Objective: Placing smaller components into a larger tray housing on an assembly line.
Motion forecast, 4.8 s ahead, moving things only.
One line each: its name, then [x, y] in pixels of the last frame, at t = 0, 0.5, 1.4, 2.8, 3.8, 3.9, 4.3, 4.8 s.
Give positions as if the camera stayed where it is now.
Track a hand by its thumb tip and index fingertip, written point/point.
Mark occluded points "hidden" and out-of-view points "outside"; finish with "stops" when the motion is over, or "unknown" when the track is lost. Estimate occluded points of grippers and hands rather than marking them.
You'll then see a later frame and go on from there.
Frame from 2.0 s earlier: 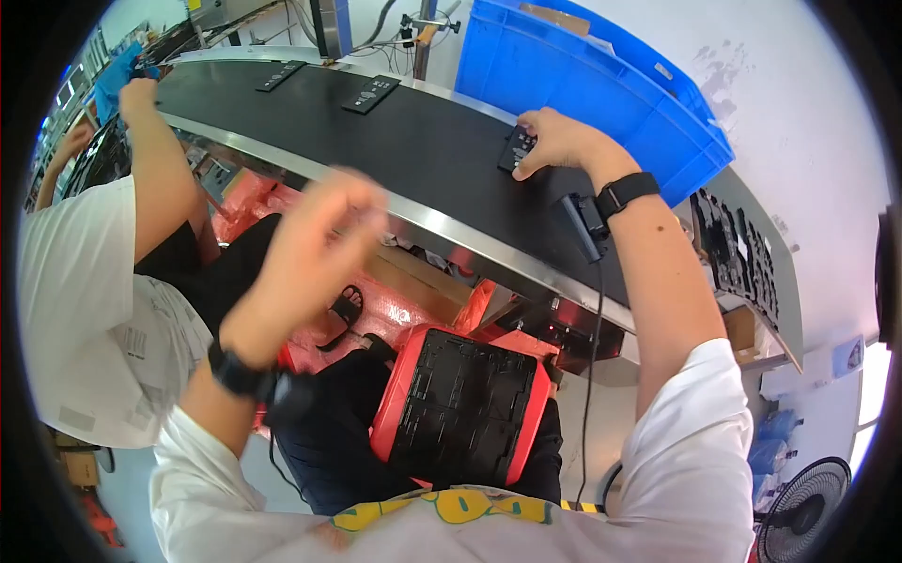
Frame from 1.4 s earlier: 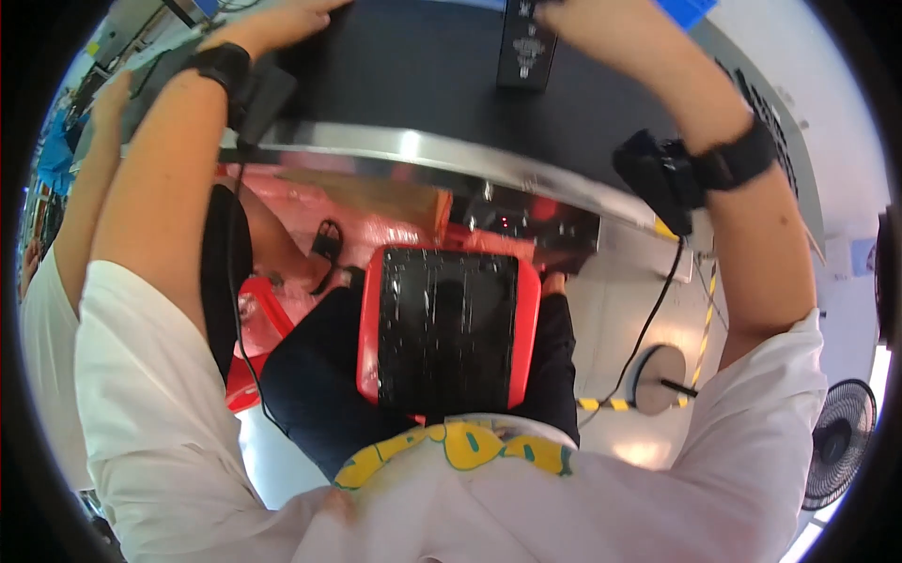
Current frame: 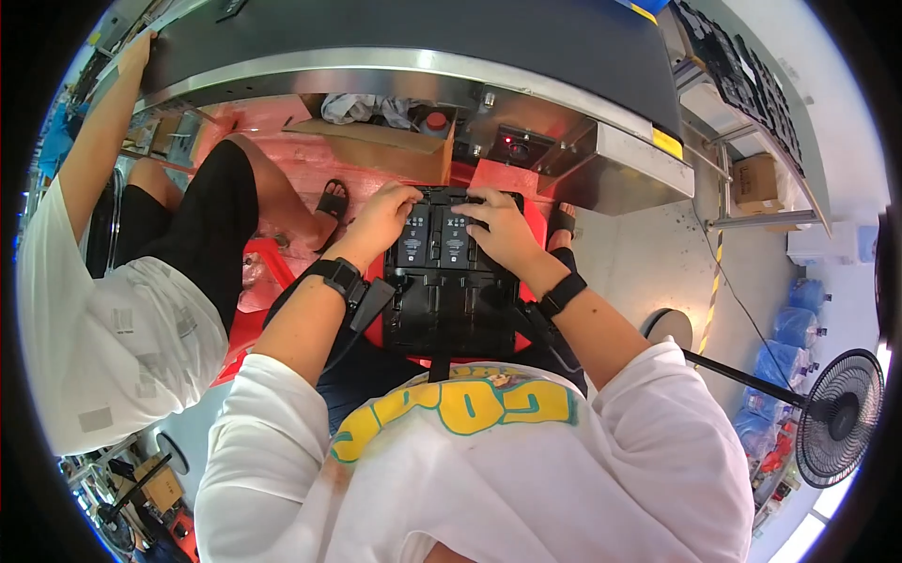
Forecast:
black phone battery: [139, 25] [139, 25] [539, 146] [491, 238] stops
black phone battery: hidden outside hidden [416, 312] stops
black phone battery: hidden hidden hidden outside [574, 84] [546, 211] [492, 311] [481, 318]
left hand: [412, 207]/[418, 194] [415, 258]/[417, 221] outside [418, 341]/[425, 299] outside outside [441, 16]/outside [542, 55]/outside
right hand: [473, 225]/[458, 205] outside [590, 139]/[572, 85] [505, 162]/[485, 140] [598, 112]/[576, 59] [560, 222]/[539, 188] [496, 302]/[485, 281] [495, 323]/[481, 302]

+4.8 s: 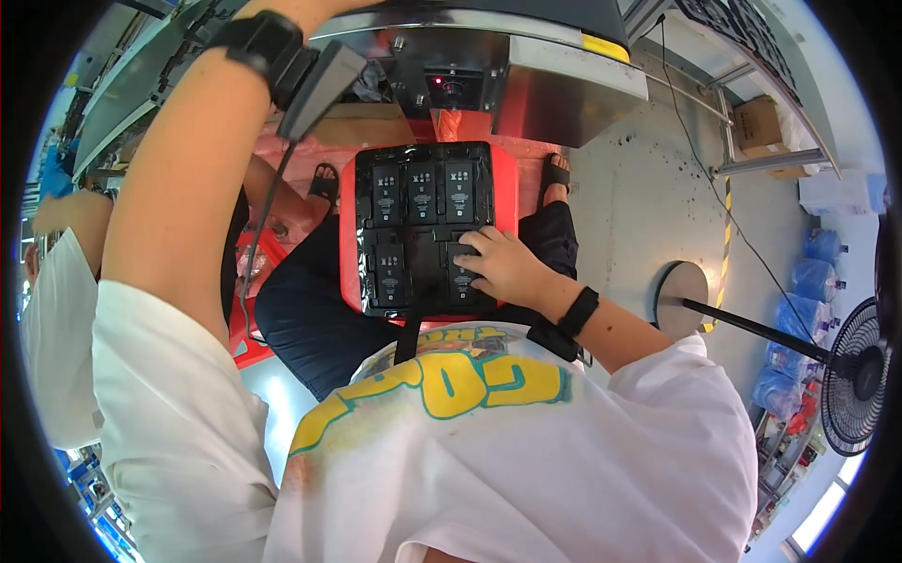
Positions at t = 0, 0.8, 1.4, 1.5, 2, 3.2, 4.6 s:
black plastic tray: [472, 5] [472, 5] [472, 5] [472, 5] [418, 186] [423, 236] [432, 226]
stack of black phone batteries: hidden hidden hidden hidden hidden outside [427, 197]
left hand: outside [432, 282]/[435, 230] [311, 88]/[361, 90] [367, 60]/[426, 84] [341, 206]/[358, 189] [362, 257]/[351, 235] [393, 257]/[380, 236]
right hand: [481, 278]/[463, 257] [520, 232]/[520, 206] [564, 189]/[572, 149] [600, 157]/[630, 110] [447, 339]/[417, 305] outside/[702, 3] [411, 173]/[433, 184]

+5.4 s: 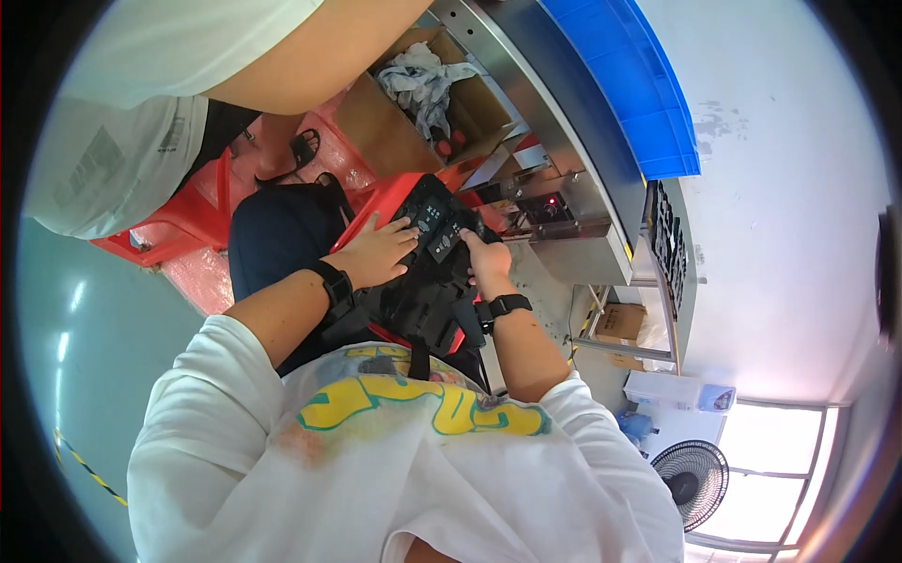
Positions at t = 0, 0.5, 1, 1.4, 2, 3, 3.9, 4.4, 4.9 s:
stack of black phone batteries: [445, 243] [462, 270] [431, 287] [396, 306] [454, 326] [471, 323] [482, 325] stops
black phone battery: hidden hidden hidden hidden hidden [395, 285] [408, 296] [420, 301] [420, 301]
left hand: [402, 272]/[414, 242] [425, 289]/[437, 263] [392, 255]/[396, 230] [375, 266]/[380, 243] [366, 311]/[408, 269] [364, 289]/[405, 235] [352, 310]/[395, 274] [385, 314]/[420, 269] [392, 314]/[419, 270]
right hand: [463, 234]/[473, 255] [467, 249]/[476, 271] [409, 264]/[423, 297] [376, 274]/[389, 301] [434, 303]/[446, 334] [418, 314]/[429, 283] [412, 336]/[405, 312] [439, 307]/[450, 280] [437, 314]/[441, 285]

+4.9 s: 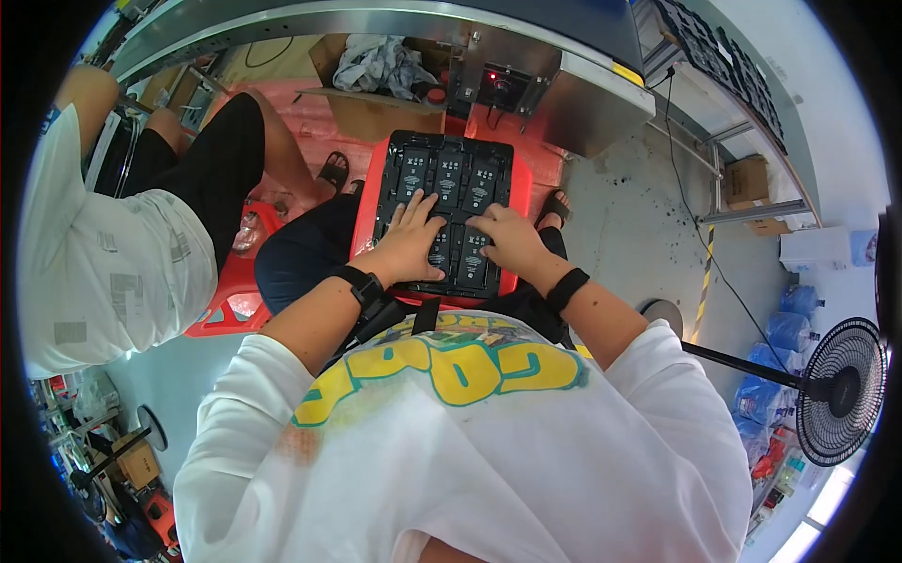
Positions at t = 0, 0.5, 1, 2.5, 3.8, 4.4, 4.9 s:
labelled black tray with two batteries: hidden hidden hidden [692, 38] [483, 164] [418, 214] [459, 216]
left hand: [435, 276]/[442, 221] [430, 262]/[445, 220] [429, 262]/[439, 222] [456, 214]/[450, 182] [400, 271]/[397, 255] [351, 193]/[362, 187] [399, 224]/[376, 214]
right hand: [487, 255]/[475, 224] [492, 272]/[473, 240] [478, 219]/[472, 181] [692, 143]/[683, 141] [605, 276]/[593, 226] [540, 226]/[508, 234] [522, 260]/[521, 274]

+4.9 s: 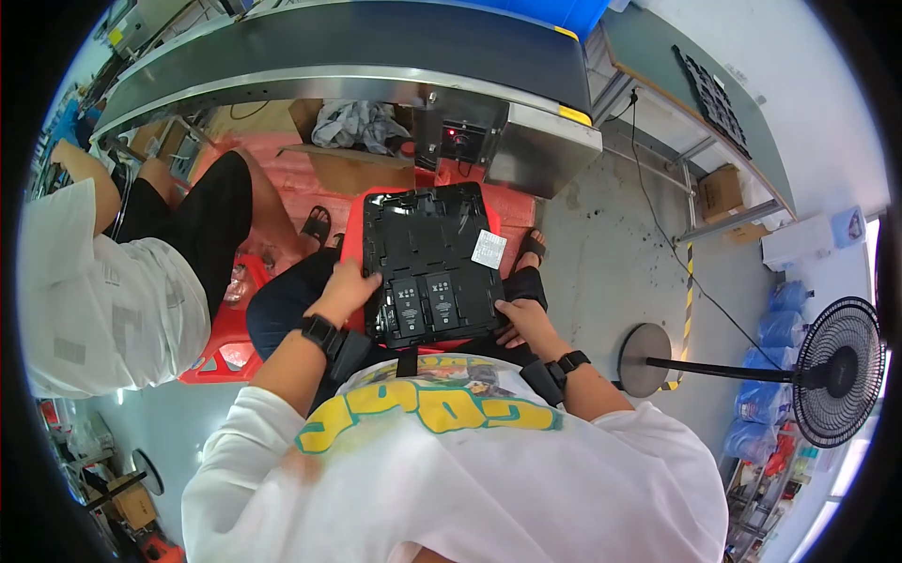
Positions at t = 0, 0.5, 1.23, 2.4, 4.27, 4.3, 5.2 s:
labelled black tray with two batteries: [433, 265] [423, 266] [422, 264] [614, 277] [716, 97] stops
labelled black tray with four batteries: hidden hidden [149, 92] [230, 93] [241, 86] [237, 88] [452, 9]
left hand: [378, 275]/[357, 267] [371, 292]/[358, 290] [369, 288]/[358, 292] [244, 136]/[246, 114] [226, 116]/[247, 102] [223, 119]/[242, 105] [442, 74]/[470, 68]
right hand: [496, 302]/[497, 316] [476, 319]/[493, 328] [470, 293]/[488, 309] [609, 343]/[617, 331] [706, 91]/[704, 98] [702, 88]/[700, 95] [579, 76]/[541, 63]

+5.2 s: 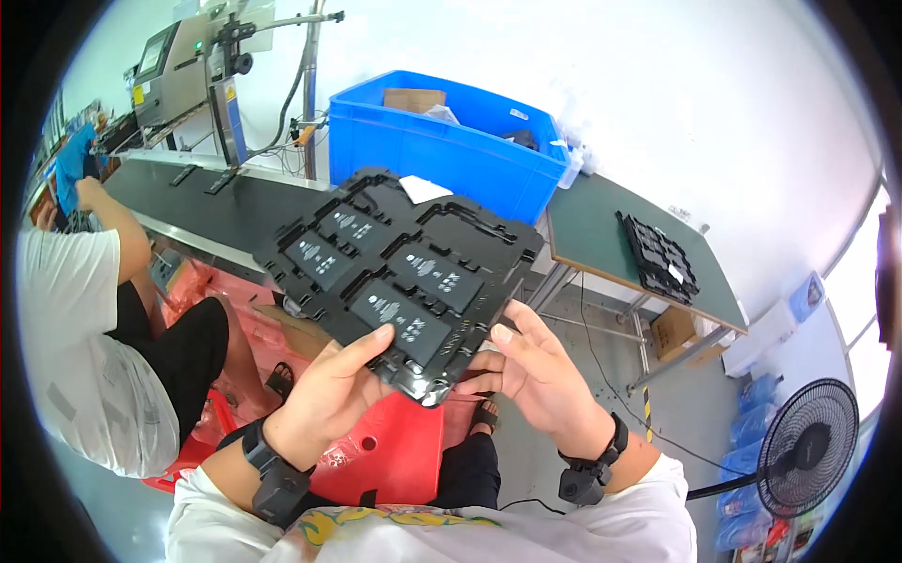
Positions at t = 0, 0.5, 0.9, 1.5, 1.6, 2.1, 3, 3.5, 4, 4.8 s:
labelled black tray with four batteries: [399, 274] [474, 186] [564, 146] [555, 156] stops
black phone battery: [220, 182] [220, 182] [220, 182] [220, 182] [220, 182] [318, 214] [310, 215] [291, 207] [308, 218] [281, 208]
black phone battery: [183, 175] [183, 175] [183, 175] [183, 175] [183, 175] [183, 175] [238, 221] hidden hidden hidden
black phone battery: hidden hidden [204, 172] [204, 172] [204, 172] [204, 172] [204, 172] [204, 172] [311, 221] hidden
left hand: [390, 329]/[415, 312] [379, 366]/[383, 333] [353, 441]/[332, 403] [359, 439]/[338, 402] stops
right hand: [498, 330]/[472, 310] [547, 223]/[532, 212] [563, 158]/[559, 157] [534, 159]/[525, 178] [490, 168]/[487, 178] [396, 237]/[403, 192] [394, 232]/[400, 202] [398, 219]/[392, 166] [405, 231]/[406, 194] [380, 211]/[381, 161]

